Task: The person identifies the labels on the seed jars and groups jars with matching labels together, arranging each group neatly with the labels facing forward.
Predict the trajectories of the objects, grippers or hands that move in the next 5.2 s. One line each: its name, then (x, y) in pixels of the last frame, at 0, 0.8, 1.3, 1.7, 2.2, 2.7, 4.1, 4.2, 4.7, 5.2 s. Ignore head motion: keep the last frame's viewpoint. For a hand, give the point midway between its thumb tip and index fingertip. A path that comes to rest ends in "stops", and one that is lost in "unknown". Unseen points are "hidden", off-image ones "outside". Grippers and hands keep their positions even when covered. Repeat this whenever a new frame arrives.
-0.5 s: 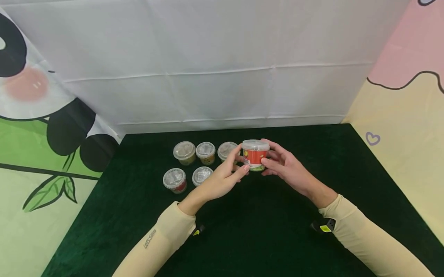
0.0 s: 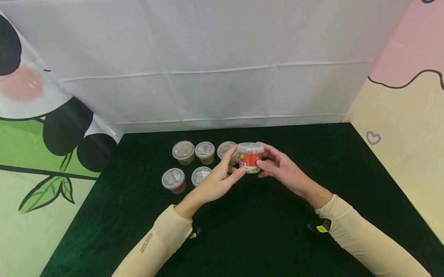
clear seed jar with red label: (250, 157) (251, 157) (251, 157) (251, 157) (253, 157) (251, 158) (244, 159) (243, 159) (241, 160) (239, 164)
left hand: (235, 156) (237, 157) (237, 156) (237, 156) (239, 157) (235, 155) (230, 156) (229, 156) (228, 157) (227, 160)
right hand: (251, 151) (250, 151) (249, 150) (249, 150) (251, 151) (251, 152) (248, 151) (247, 151) (245, 151) (240, 154)

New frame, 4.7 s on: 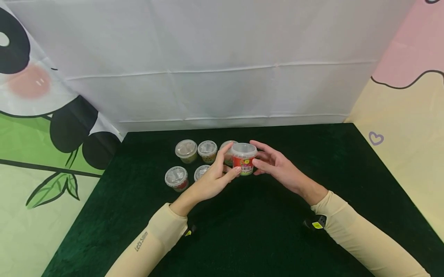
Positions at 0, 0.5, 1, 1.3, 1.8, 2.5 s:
clear seed jar with red label: (243, 158) (241, 163) (238, 167) (238, 170) (239, 174) (239, 176)
left hand: (230, 155) (229, 159) (226, 163) (226, 165) (228, 170) (229, 171)
right hand: (247, 150) (242, 153) (238, 160) (237, 164) (237, 166) (236, 168)

